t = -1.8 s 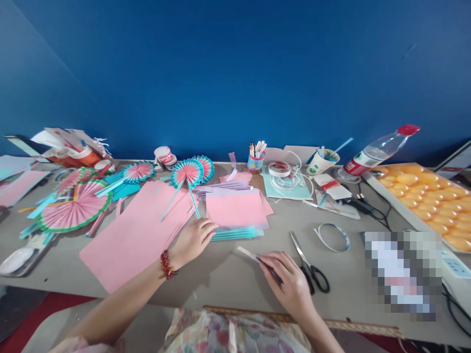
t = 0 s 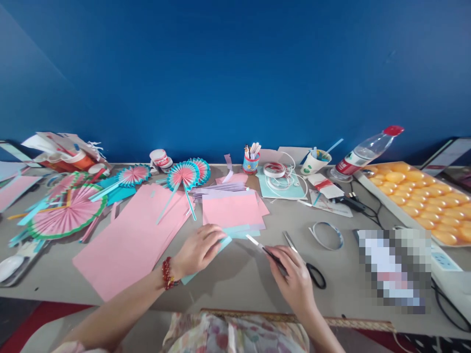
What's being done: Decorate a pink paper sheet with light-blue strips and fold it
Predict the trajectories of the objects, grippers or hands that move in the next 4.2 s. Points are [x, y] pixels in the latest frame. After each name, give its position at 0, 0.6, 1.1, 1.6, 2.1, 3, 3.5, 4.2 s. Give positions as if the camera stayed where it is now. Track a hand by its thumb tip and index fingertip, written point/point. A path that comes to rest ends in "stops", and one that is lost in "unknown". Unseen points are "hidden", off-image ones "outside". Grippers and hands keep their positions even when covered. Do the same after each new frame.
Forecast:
craft knife: [265, 250] [252, 248] [247, 253] [248, 256] [246, 256] [244, 259] stops
folded light-blue paper strip: [207, 260] [208, 247] stops
left hand: [218, 246]/[228, 240] [212, 249]/[227, 246] [215, 253]/[224, 249] [226, 285]/[233, 250] [225, 285]/[233, 250] [226, 282]/[231, 246] [226, 284]/[229, 246] [225, 287]/[228, 247]
right hand: [272, 257]/[266, 251] [258, 251]/[251, 247] [259, 257]/[250, 253] [258, 260]/[250, 256] [255, 260]/[248, 257] [252, 262]/[245, 260] [253, 262]/[245, 258] [250, 264]/[242, 260]

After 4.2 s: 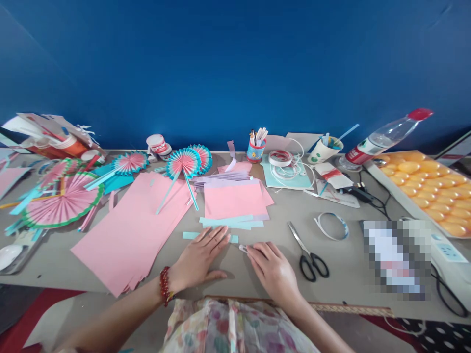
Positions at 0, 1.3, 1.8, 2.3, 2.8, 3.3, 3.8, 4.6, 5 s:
craft knife: [245, 249] [244, 247] [244, 248] [236, 248] [235, 248] [235, 246] [231, 248] [244, 246] [239, 248]
folded light-blue paper strip: [210, 237] [215, 237] [215, 238] [215, 238] [215, 238] [215, 238] [216, 238] [227, 237] [229, 237]
right hand: [253, 254]/[245, 249] [252, 252]/[245, 247] [251, 253]/[244, 248] [244, 253]/[237, 248] [242, 252]/[236, 248] [242, 250]/[235, 247] [239, 252]/[232, 250] [253, 252]/[245, 249] [246, 251]/[240, 248]

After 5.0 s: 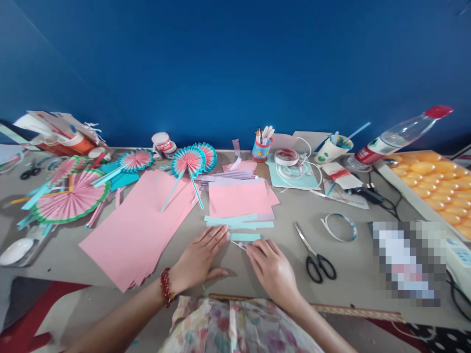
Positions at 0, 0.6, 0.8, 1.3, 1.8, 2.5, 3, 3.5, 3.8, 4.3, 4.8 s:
craft knife: [244, 247] [236, 246] [236, 246] [232, 246] [228, 244] [226, 245] [222, 244] [221, 245] [220, 245] [240, 265] [281, 243]
left hand: [228, 273]/[231, 235] [229, 273]/[231, 234] [221, 267]/[226, 234] unknown
right hand: [251, 251]/[245, 247] [243, 251]/[238, 249] [244, 251]/[239, 250] [241, 252]/[235, 249] [235, 250]/[230, 250] [235, 251]/[229, 249] [230, 251]/[225, 249] [227, 249]/[224, 250] [225, 249]/[223, 250] [249, 268]/[243, 267] [284, 246]/[281, 243]

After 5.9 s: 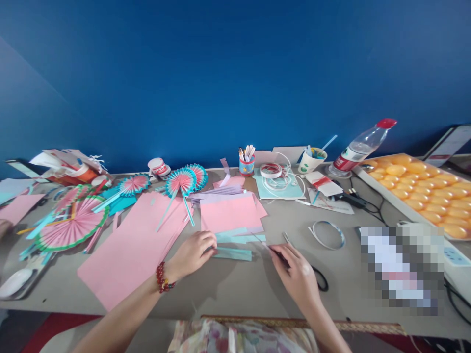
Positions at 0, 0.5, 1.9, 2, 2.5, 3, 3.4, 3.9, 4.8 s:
craft knife: [271, 250] [270, 250] [267, 249] [264, 251] [258, 257] [252, 261] [252, 262] [250, 261] [244, 262]
folded light-blue paper strip: [230, 253] [230, 253] [217, 260] [216, 257] [212, 257] stops
left hand: [215, 249]/[216, 251] [222, 244]/[223, 230] [210, 260]/[218, 265] [217, 264]/[225, 257] [225, 260]/[228, 258] [224, 258]/[230, 254] [231, 286]/[237, 254] [233, 293]/[238, 255] [233, 295]/[237, 253]
right hand: [274, 252]/[270, 252] [274, 252]/[270, 252] [270, 252]/[268, 252] [267, 253]/[264, 253] [265, 260]/[261, 259] [262, 263]/[257, 263] [261, 264]/[256, 264] [260, 265]/[255, 265] [254, 267]/[247, 267]

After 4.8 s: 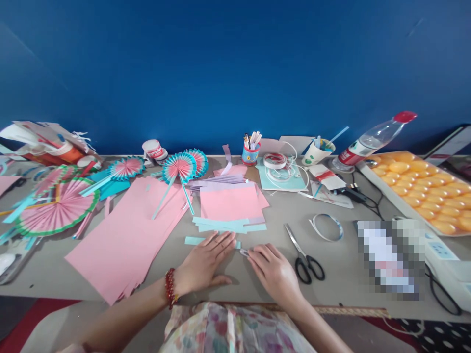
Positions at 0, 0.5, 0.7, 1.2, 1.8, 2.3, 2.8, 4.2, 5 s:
craft knife: [245, 252] [245, 253] [244, 253] [238, 254] [234, 253] [227, 253] [226, 251] [212, 251] [210, 250]
left hand: [233, 283]/[239, 243] [223, 280]/[231, 243] [222, 283]/[230, 244] [223, 284]/[230, 244] [213, 279]/[219, 241] [213, 280]/[219, 241] [205, 279]/[210, 239] [197, 277]/[202, 238] [183, 268]/[191, 237]
right hand: [255, 257]/[248, 257] [254, 257]/[247, 258] [253, 258]/[247, 259] [245, 258]/[240, 260] [240, 257]/[237, 260] [233, 257]/[230, 260] [234, 255]/[231, 260] [218, 255]/[217, 258] [218, 256]/[215, 258]

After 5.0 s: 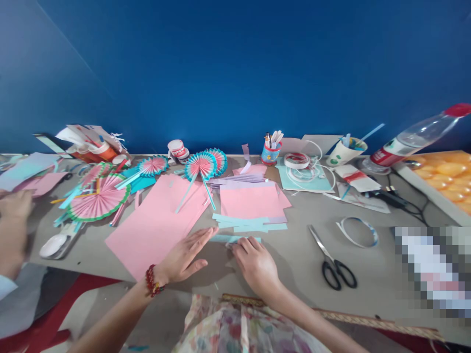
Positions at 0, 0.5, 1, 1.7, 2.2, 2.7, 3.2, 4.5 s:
craft knife: [230, 246] [229, 245] [223, 246] [212, 256] [263, 256] [283, 249] [281, 245] [300, 242]
folded light-blue paper strip: [232, 239] [234, 238] [234, 238] [234, 240] [234, 238] [237, 235] [238, 249] [242, 244]
left hand: [207, 259]/[214, 231] [204, 257]/[210, 227] [199, 253]/[209, 224] [200, 248]/[205, 219] [217, 241]/[221, 230] [222, 240]/[221, 237] [226, 231]/[231, 229] [253, 254]/[249, 255]
right hand: [238, 252]/[236, 254] [236, 252]/[234, 253] [229, 252]/[228, 252] [218, 261]/[219, 262] [272, 261]/[265, 258] [290, 253]/[285, 251] [287, 250]/[283, 248] [301, 248]/[297, 243]

